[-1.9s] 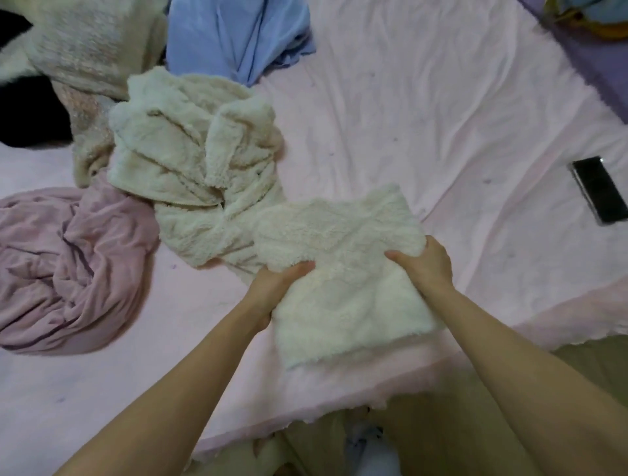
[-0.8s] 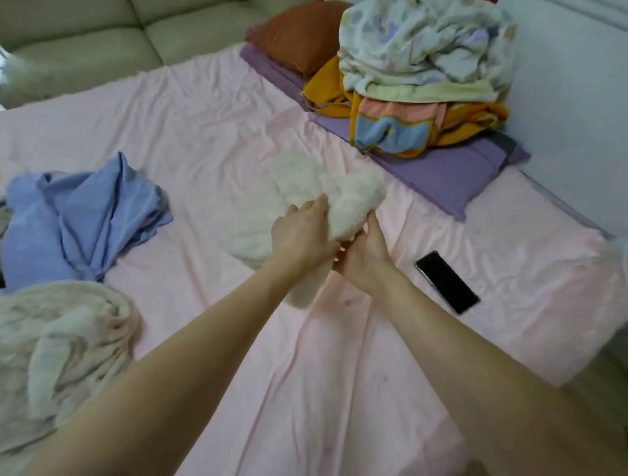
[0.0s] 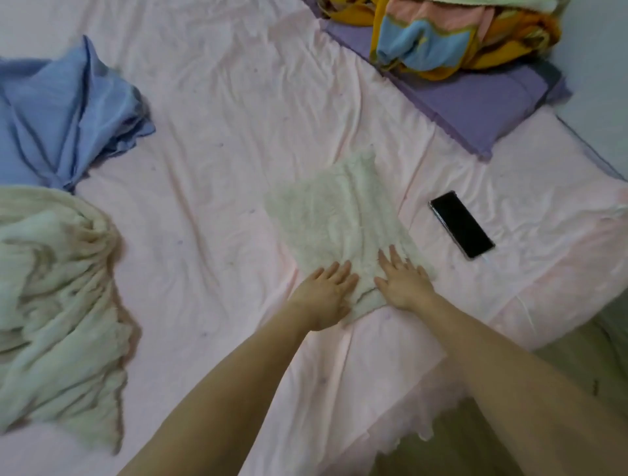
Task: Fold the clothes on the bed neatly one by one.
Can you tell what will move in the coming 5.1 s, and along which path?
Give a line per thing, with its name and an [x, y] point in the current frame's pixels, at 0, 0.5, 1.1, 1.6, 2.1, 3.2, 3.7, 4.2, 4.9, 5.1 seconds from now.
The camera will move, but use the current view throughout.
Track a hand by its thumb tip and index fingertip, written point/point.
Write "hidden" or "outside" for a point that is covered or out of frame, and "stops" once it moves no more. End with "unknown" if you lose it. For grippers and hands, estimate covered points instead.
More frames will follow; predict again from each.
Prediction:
cream fleece pants: [343, 231] [320, 245] stops
cream fleece zip jacket: [54, 304] [42, 286] [49, 309] outside outside [71, 376] [79, 367] outside outside outside
left hand: [349, 302]/[355, 268] [28, 360]/[11, 332] outside unknown
right hand: [377, 277]/[383, 251] [117, 333]/[130, 298] outside unknown

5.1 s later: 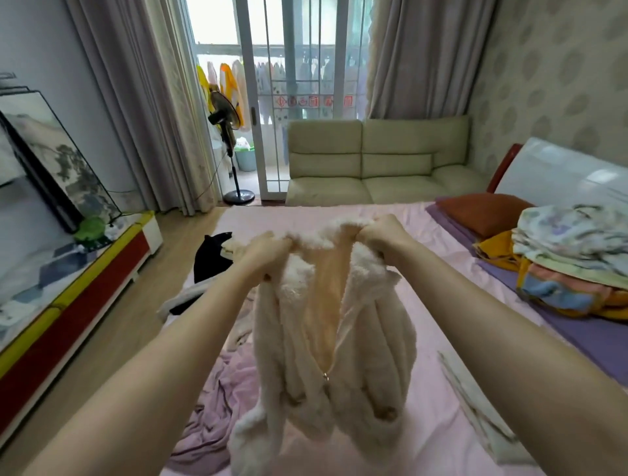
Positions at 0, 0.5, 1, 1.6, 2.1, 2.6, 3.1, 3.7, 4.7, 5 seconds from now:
cream fleece zip jacket: [329, 343] [321, 409] [313, 411] [313, 414] [314, 410] [312, 408] [311, 408] [308, 417] [313, 421] [314, 424]
left hand: [293, 240]/[287, 253] [305, 331]/[293, 336] [286, 438]/[287, 427] [295, 457]/[294, 436] [321, 448]/[317, 440] [306, 433]/[300, 437] [317, 425]/[303, 416] [316, 435]/[303, 437] [299, 423]/[302, 416] [315, 406]/[318, 422]
right hand: [350, 235]/[355, 239] [330, 339]/[344, 338] [303, 454]/[313, 446] [311, 451]/[318, 452] [317, 431]/[317, 437] [315, 419]/[310, 415] [313, 397]/[313, 401] [326, 379]/[327, 381] [311, 404]/[314, 405] [315, 413]/[324, 418]

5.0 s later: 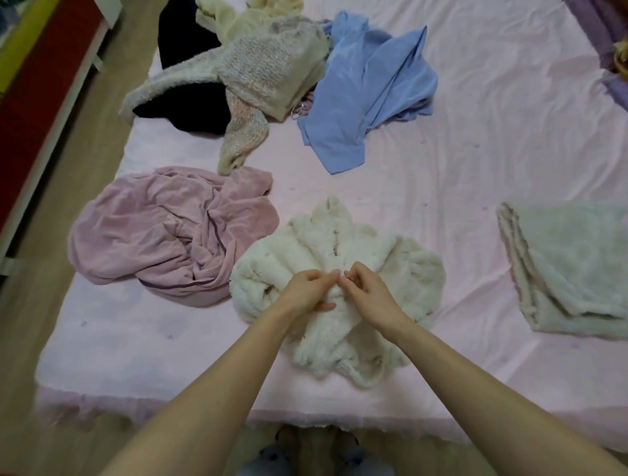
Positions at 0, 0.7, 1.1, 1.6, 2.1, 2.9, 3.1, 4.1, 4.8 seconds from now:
cream fleece zip jacket: [336, 290] [334, 288] [334, 288] [336, 287] [336, 286] [342, 295] [344, 302] [347, 295] [405, 346]
left hand: [339, 269]/[340, 286] [331, 256]/[314, 259] [318, 256]/[326, 260] [318, 231]/[320, 246] [334, 268]/[323, 265] [338, 277]/[347, 268] [337, 286]/[327, 282] [294, 200]/[274, 191] [291, 267]/[284, 252]
right hand: [338, 276]/[351, 286] [326, 242]/[331, 245] [319, 254]/[328, 259] [330, 263]/[337, 265] [335, 233]/[342, 238] [367, 291]/[358, 288] [386, 293]/[391, 288] [415, 239]/[412, 232] [586, 281]/[592, 277]

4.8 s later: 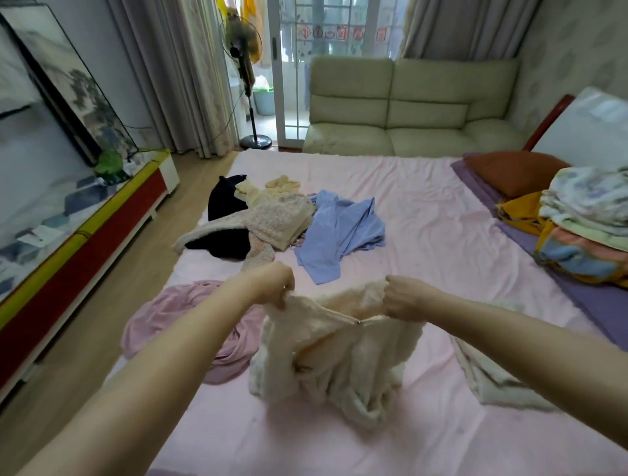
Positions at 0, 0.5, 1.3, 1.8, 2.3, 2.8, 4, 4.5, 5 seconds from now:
cream fleece zip jacket: [339, 348] [317, 359] [283, 339] [279, 361] [280, 428] [302, 386] [309, 365] [303, 367] [313, 371]
left hand: [284, 305]/[282, 298] [283, 315]/[274, 302] [256, 246]/[257, 230] [197, 301]/[229, 253] [265, 280]/[256, 247] [293, 299]/[276, 288] [328, 340]/[331, 326] [350, 363]/[350, 350] [301, 345]/[294, 337]
right hand: [425, 317]/[420, 311] [383, 320]/[383, 289] [364, 245]/[367, 206] [341, 265]/[354, 261] [326, 296]/[346, 288] [336, 322]/[341, 309] [360, 344]/[369, 343] [408, 370]/[404, 365] [313, 333]/[312, 328]

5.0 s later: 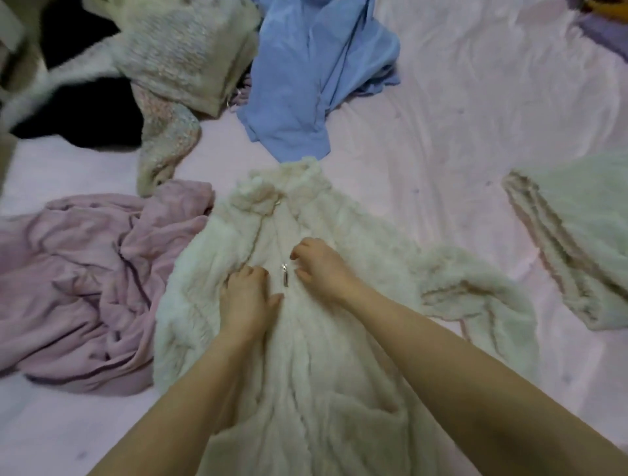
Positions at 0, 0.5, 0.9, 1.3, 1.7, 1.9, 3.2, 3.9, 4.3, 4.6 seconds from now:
cream fleece zip jacket: [309, 334] [298, 329] [298, 330] [295, 327] [291, 320] [292, 319] [303, 336] [294, 353] [303, 361] [328, 405]
left hand: [279, 292]/[265, 280] [288, 297]/[271, 290] [285, 290]/[267, 289] [269, 291]/[268, 283] [281, 251]/[278, 265] [279, 253]/[273, 263] [298, 287]/[289, 256] outside/[383, 400] outside/[385, 421] [307, 463]/[306, 422]
right hand: [298, 269]/[295, 257] [290, 291]/[292, 287] [291, 281]/[286, 279] [280, 231]/[278, 233] [272, 241]/[271, 237] [278, 250]/[274, 239] [315, 263]/[314, 236] [407, 463]/[418, 451] [504, 475]/[494, 443] outside/[383, 453]

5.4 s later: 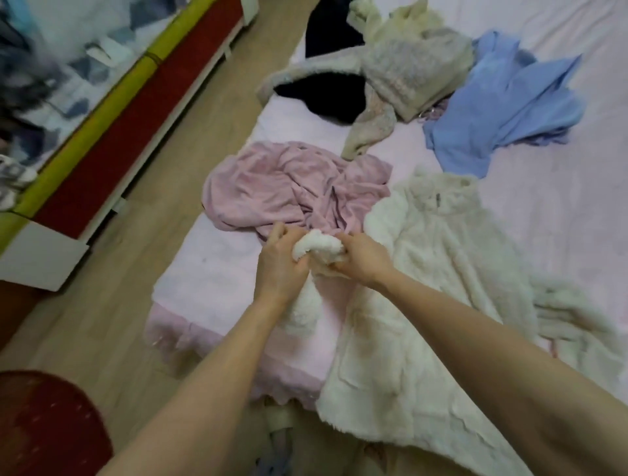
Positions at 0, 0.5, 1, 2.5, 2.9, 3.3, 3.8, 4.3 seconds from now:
cream fleece zip jacket: [442, 309] [387, 244] [396, 283] [411, 330] [396, 332] [404, 318] [407, 318] [435, 331]
left hand: [307, 252]/[312, 240] [213, 153]/[211, 138] [295, 303]/[296, 285] [291, 392]/[299, 364] [272, 400]/[282, 389] [343, 405]/[342, 396] outside/[497, 429] [510, 438]/[491, 453]
right hand: [328, 263]/[329, 237] [267, 161]/[276, 150] [331, 283]/[329, 279] [354, 399]/[352, 390] [328, 421]/[324, 412] [413, 433]/[410, 416] [501, 438]/[498, 437] [495, 444]/[510, 424]

